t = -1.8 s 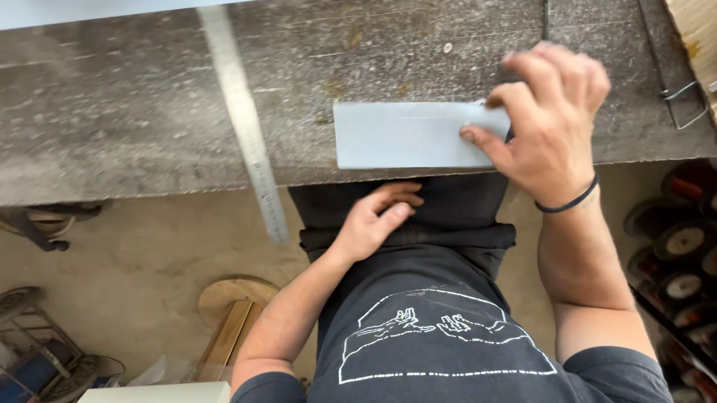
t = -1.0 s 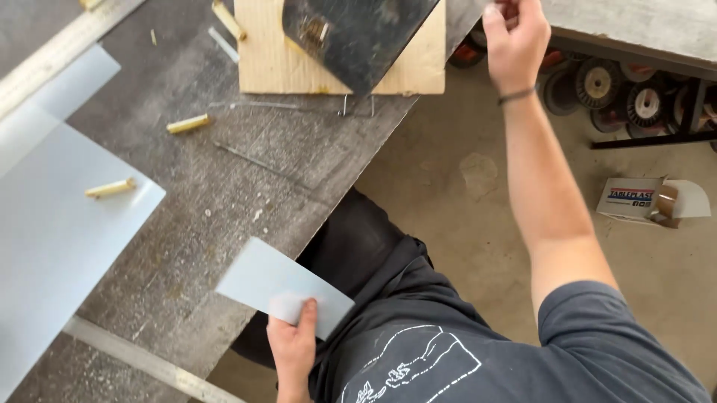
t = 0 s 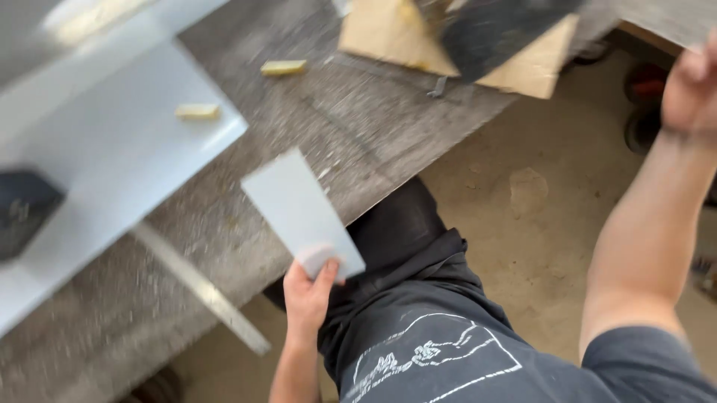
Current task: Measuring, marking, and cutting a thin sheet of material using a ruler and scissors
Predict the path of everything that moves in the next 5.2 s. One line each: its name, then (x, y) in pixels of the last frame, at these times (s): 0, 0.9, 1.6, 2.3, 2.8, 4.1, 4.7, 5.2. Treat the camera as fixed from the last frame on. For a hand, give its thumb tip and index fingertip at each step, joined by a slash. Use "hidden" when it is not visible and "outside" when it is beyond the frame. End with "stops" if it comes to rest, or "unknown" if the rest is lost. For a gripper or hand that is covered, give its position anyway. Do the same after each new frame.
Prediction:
translucent rectangular plastic piece: (303, 217) (271, 222) (276, 224) (277, 226) (279, 228) (299, 241) (317, 250) (322, 260)
left hand: (333, 261)/(331, 257) (313, 276)/(309, 269) (315, 275)/(311, 264) (315, 277)/(312, 267) (317, 278)/(314, 270) (336, 286)/(337, 280) (352, 292)/(351, 290) (360, 298)/(359, 296)
right hand: (684, 130)/outside (387, 330)/(379, 293) (387, 329)/(381, 293) (388, 321)/(384, 293) (385, 316)/(384, 295) (382, 310)/(388, 292) (380, 306)/(388, 289) (381, 315)/(390, 296)

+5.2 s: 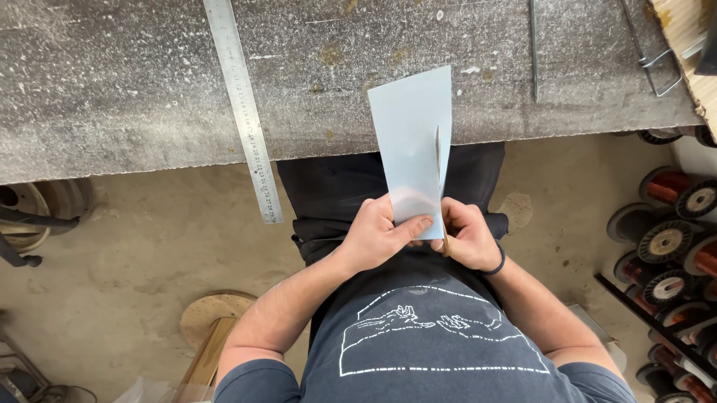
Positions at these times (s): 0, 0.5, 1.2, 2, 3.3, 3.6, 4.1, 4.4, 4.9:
translucent rectangular plastic piece: (413, 159) (416, 171) (415, 173) (414, 177) (314, 92) (320, 95) (353, 106) (348, 138) (384, 198)
bronze-handled scissors: (440, 188) (441, 181) (441, 178) (444, 162) (483, 154) (438, 145) (431, 200) (434, 193) (525, 173)
long narrow plastic strip: hidden hidden hidden (454, 111) (483, 57) stops
left hand: (428, 219)/(424, 218) (427, 231)/(425, 230) (427, 231)/(425, 230) (424, 233)/(424, 227) (342, 144)/(332, 106) (372, 119)/(347, 60) (398, 153)/(373, 93) (358, 154)/(378, 143) (392, 214)/(398, 217)
right hand: (430, 247)/(436, 235) (436, 233)/(439, 223) (431, 234)/(436, 225) (433, 217)/(441, 211) (456, 217)/(454, 199) (442, 192)/(431, 178) (438, 249)/(440, 240) (443, 242)/(442, 235) (479, 241)/(477, 193)

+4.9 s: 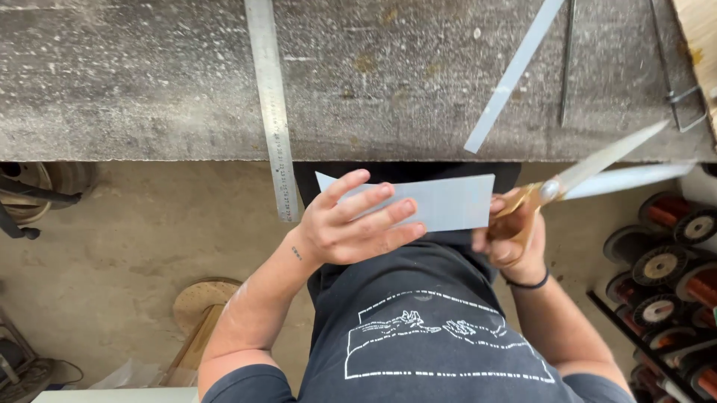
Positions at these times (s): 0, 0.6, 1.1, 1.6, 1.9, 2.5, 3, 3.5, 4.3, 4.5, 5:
translucent rectangular plastic piece: (408, 205) (406, 197) (365, 178) (379, 179) (381, 178) (382, 176) (380, 177) (368, 177) (367, 126) stops
bronze-handled scissors: (549, 190) (555, 173) (477, 206) (446, 205) (448, 202) (447, 201) (447, 198) (448, 195) (597, 82) (596, 54) (499, 60)
short steel ruler: (272, 106) (272, 106) (272, 106) (272, 106) (272, 106) (272, 106) (272, 106) (272, 106) (272, 106) (272, 106) (242, 95)
small plastic offcut: hidden hidden hidden hidden hidden hidden hidden (474, 149) (462, 109) (478, 118) (572, 68)
left hand: (418, 222)/(425, 227) (428, 262)/(434, 250) (423, 182)/(436, 192) (435, 180)/(440, 175) (437, 178)/(445, 173) (442, 181)/(445, 169) (434, 179)/(445, 159) (438, 182)/(443, 173) (406, 206)/(409, 202) (324, 181)/(313, 155) (256, 210)/(240, 185)
right hand: (496, 253)/(497, 206) (476, 214)/(501, 199) (459, 275)/(449, 221) (441, 266)/(431, 222) (441, 263)/(432, 220) (438, 261)/(433, 224) (433, 252)/(433, 226) (431, 244)/(434, 227) (559, 175)/(514, 97) (570, 129)/(515, 72) (517, 108)/(521, 105)

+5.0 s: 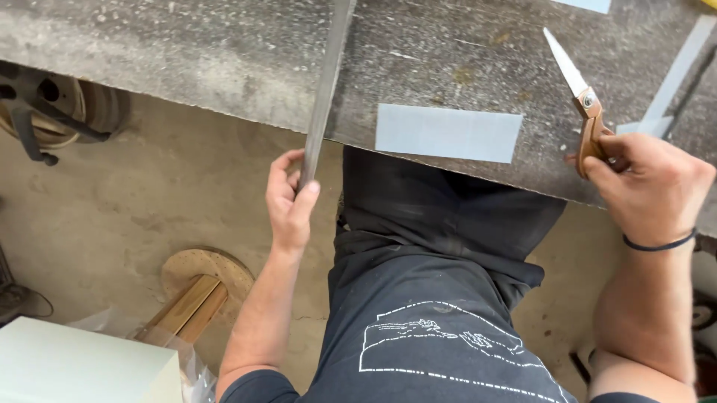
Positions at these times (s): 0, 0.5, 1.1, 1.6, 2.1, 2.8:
translucent rectangular plastic piece: (448, 133) (448, 133) (359, 105) (324, 91) (327, 102) (332, 97)
bronze-handled scissors: (587, 102) (606, 81) stops
short steel ruler: (329, 73) (473, 149) (389, 96) (362, 90) stops
left hand: (315, 183)/(304, 156) (504, 240)/(496, 217) (376, 140)/(358, 113) (349, 81)/(317, 51) (366, 115)/(322, 66) (382, 112)/(318, 48)
right hand: (589, 151)/(594, 149) (523, 198)/(521, 156) (415, 98)/(409, 96) (376, 113)/(365, 89) (389, 155)/(377, 97) (394, 166)/(383, 107)

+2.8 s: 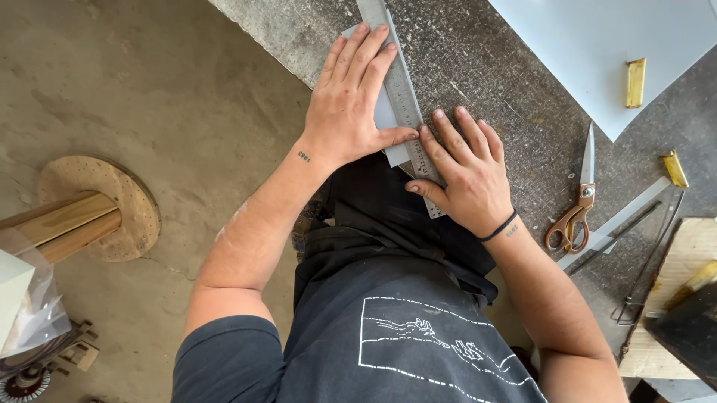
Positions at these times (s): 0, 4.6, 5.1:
translucent rectangular plastic piece: (381, 95) (395, 90) (395, 90)
short steel ruler: (406, 103) (420, 108) (420, 108)

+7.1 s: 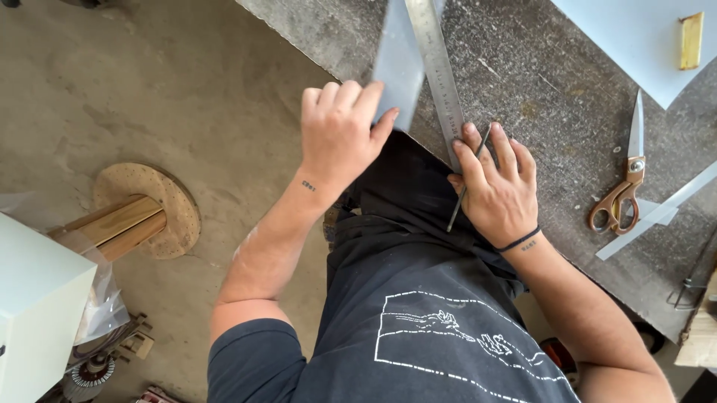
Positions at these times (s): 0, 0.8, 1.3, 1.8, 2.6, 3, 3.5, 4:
translucent rectangular plastic piece: (401, 56) (409, 76) stops
left hand: (401, 106)/(376, 79) (448, 114)/(425, 46) (451, 108)/(421, 41) (456, 110)/(426, 33) stops

